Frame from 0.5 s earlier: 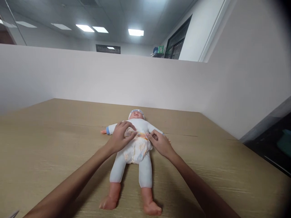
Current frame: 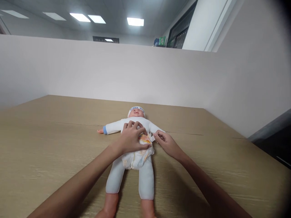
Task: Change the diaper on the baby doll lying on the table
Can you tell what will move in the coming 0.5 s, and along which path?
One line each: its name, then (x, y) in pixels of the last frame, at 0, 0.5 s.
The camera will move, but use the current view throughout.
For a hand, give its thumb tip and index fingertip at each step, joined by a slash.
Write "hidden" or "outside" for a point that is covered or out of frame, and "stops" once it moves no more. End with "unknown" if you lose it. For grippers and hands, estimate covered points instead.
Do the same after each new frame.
right hand: (153, 133)/(157, 141) (141, 136)/(146, 141)

